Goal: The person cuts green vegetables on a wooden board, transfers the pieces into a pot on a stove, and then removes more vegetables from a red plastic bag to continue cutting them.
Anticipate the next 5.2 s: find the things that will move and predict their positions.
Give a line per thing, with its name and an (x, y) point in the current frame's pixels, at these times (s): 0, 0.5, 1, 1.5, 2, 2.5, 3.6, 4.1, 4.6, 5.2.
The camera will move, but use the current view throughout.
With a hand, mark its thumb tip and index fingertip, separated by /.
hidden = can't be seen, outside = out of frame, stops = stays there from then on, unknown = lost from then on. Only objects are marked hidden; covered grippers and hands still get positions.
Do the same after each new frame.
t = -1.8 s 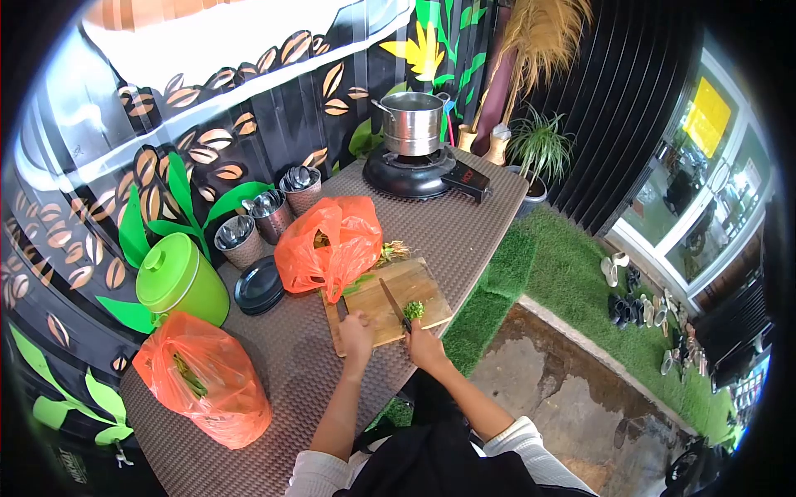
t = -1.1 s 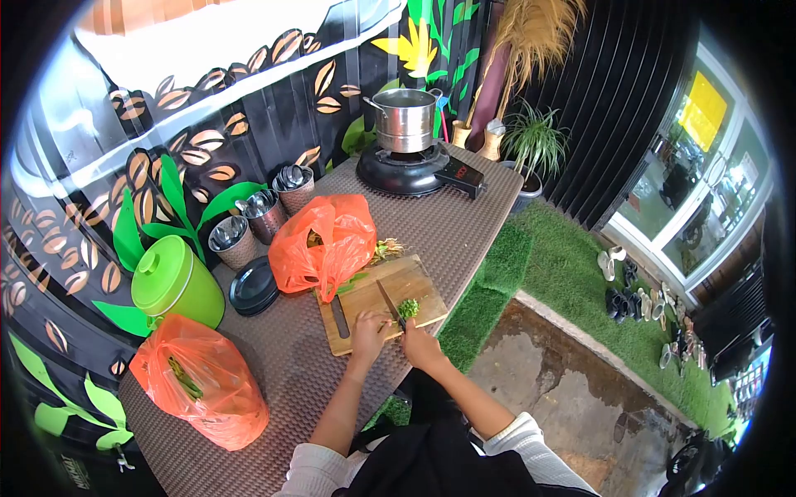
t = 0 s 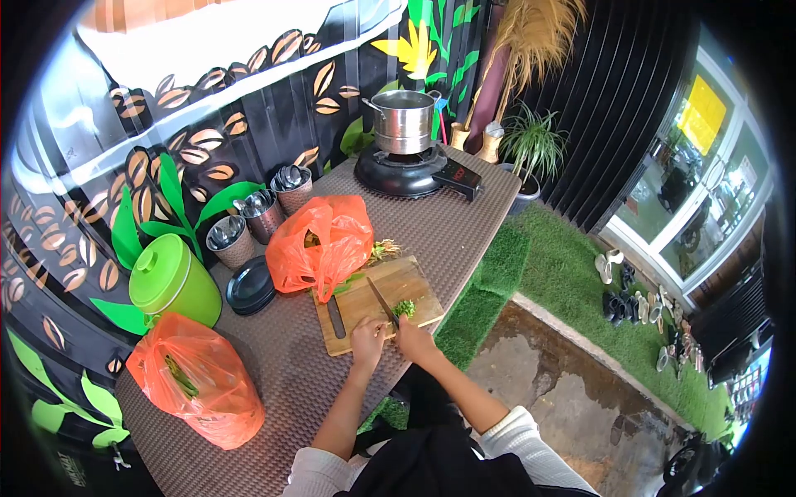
left hand: (385, 323)/(384, 321) (384, 322)/(384, 320) (384, 324)/(383, 321) (381, 324)/(381, 318) (382, 323)/(383, 320) (382, 323)/(379, 315) (378, 325)/(374, 321) (379, 324)/(377, 321) (383, 323)/(383, 315) (379, 325)/(374, 306)
right hand: (400, 330)/(406, 322) (399, 337)/(405, 328) (398, 337)/(403, 328) (397, 341)/(405, 331) (399, 340)/(403, 333) (397, 339)/(403, 328) (392, 345)/(399, 332) (398, 338)/(406, 332) (401, 346)/(405, 330) (397, 340)/(401, 329)

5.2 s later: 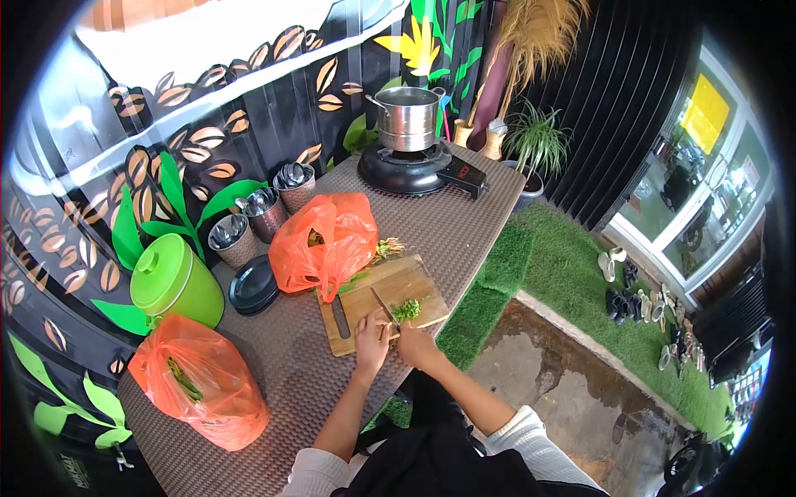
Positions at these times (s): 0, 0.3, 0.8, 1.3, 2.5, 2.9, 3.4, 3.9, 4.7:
left hand: (384, 325)/(380, 306) (387, 326)/(379, 309) (386, 323)/(378, 308) (387, 324)/(382, 317) (382, 325)/(379, 319) (382, 327)/(380, 323) (383, 328)/(379, 314) (381, 326)/(373, 316) (380, 328)/(376, 323)

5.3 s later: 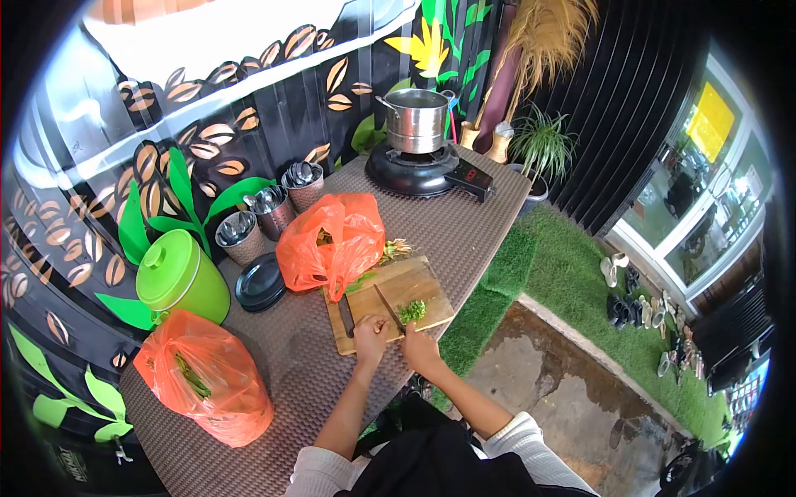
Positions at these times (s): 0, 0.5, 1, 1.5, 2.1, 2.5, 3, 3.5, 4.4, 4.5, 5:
bunch of green stalks: (363, 278) (364, 272) (367, 275) (361, 313) (377, 322) (379, 327) (377, 330) (376, 330) (377, 329) (376, 330) (381, 325)
left hand: (386, 321)/(383, 315) (361, 289)/(362, 278) (363, 282)/(360, 279) (364, 312)/(358, 317) (379, 321)/(379, 317) (382, 323)/(384, 320) (382, 323)/(382, 320) (382, 323)/(381, 320) (384, 322)/(382, 319) (383, 323)/(381, 320) (389, 320)/(387, 315)
right hand: (406, 336)/(413, 328) (403, 334)/(412, 325) (404, 330)/(414, 325) (396, 331)/(408, 326) (404, 330)/(414, 327) (397, 330)/(406, 328) (396, 322)/(405, 319) (395, 329)/(406, 327) (390, 328)/(401, 324) (388, 334)/(399, 330) (402, 328)/(411, 325)

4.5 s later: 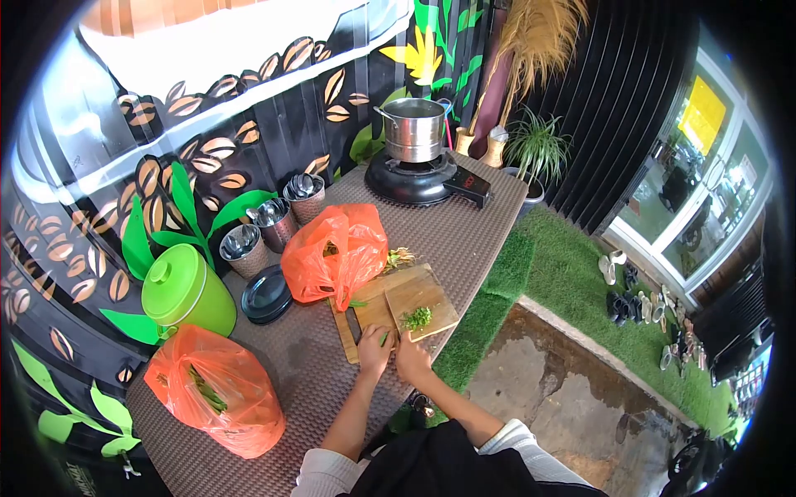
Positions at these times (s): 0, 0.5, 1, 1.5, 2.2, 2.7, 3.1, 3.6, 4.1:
left hand: (391, 330)/(388, 328) (396, 327)/(394, 322) (396, 332)/(395, 326) (396, 330)/(396, 325) (395, 329)/(395, 326) (398, 329)/(396, 324) (396, 331)/(394, 330) (394, 332)/(393, 329) (406, 325)/(405, 323)
right hand: (396, 341)/(406, 337) (410, 335)/(418, 332) (408, 335)/(414, 330) (407, 329)/(414, 324) (404, 336)/(414, 334) (402, 329)/(411, 326) (401, 332)/(408, 328) (402, 341)/(411, 337) (413, 333)/(422, 330)

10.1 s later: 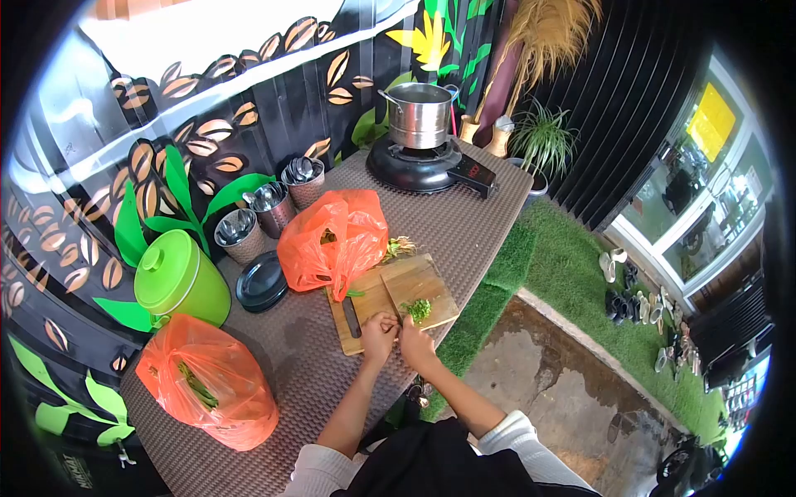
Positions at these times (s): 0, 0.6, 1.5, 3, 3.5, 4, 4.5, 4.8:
kitchen knife with black handle: (394, 303) (393, 302) (393, 308) (396, 309) (393, 319) (398, 310) stops
small green stalk piece: (354, 293) (354, 293) (354, 293) (354, 293) (356, 296) (373, 314) (373, 307) (379, 319)
left hand: (397, 323)/(393, 317) (398, 326)/(395, 324) (398, 323)/(396, 322) (389, 317)/(388, 315) (361, 299)/(359, 296) (377, 320)/(371, 321) (379, 305)/(372, 303) (388, 317)/(379, 318)

